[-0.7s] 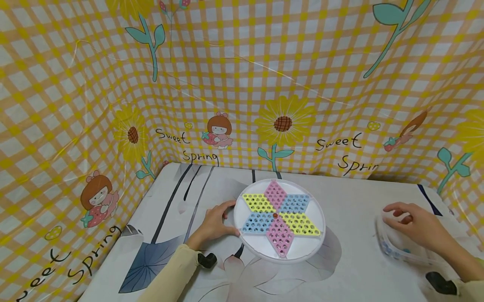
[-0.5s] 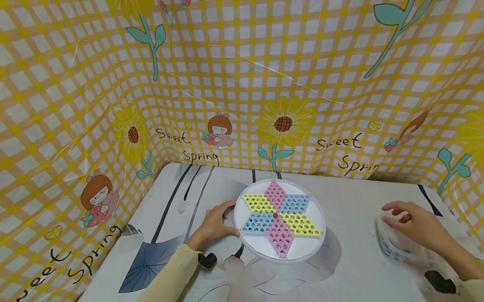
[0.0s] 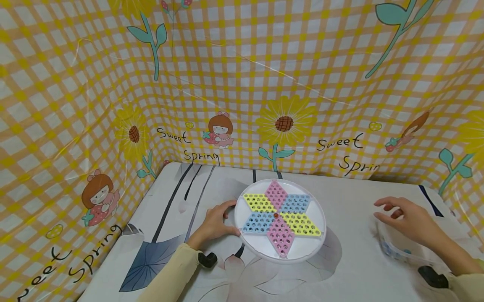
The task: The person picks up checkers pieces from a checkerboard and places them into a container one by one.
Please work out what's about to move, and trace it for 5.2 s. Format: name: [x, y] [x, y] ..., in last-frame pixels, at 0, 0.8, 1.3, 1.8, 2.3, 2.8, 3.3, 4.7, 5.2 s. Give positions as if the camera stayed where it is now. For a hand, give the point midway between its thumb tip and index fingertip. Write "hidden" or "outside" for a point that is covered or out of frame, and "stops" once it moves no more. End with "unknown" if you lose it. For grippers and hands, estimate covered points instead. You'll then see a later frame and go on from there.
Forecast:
right hand: [384, 210] [358, 202] [341, 199] [326, 200] [305, 203] [290, 207] [287, 211] stops

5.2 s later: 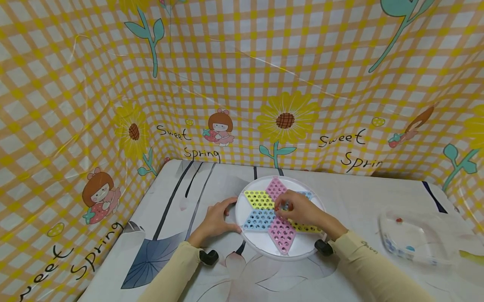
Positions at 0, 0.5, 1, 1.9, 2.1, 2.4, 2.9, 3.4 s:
small red checkers marble: [277, 209] [277, 202] [280, 201] [329, 201] [345, 202] [370, 207] [396, 217] hidden
right hand: [289, 210] [290, 204] [293, 202] [340, 203] [356, 204] [381, 210] [405, 218] unknown

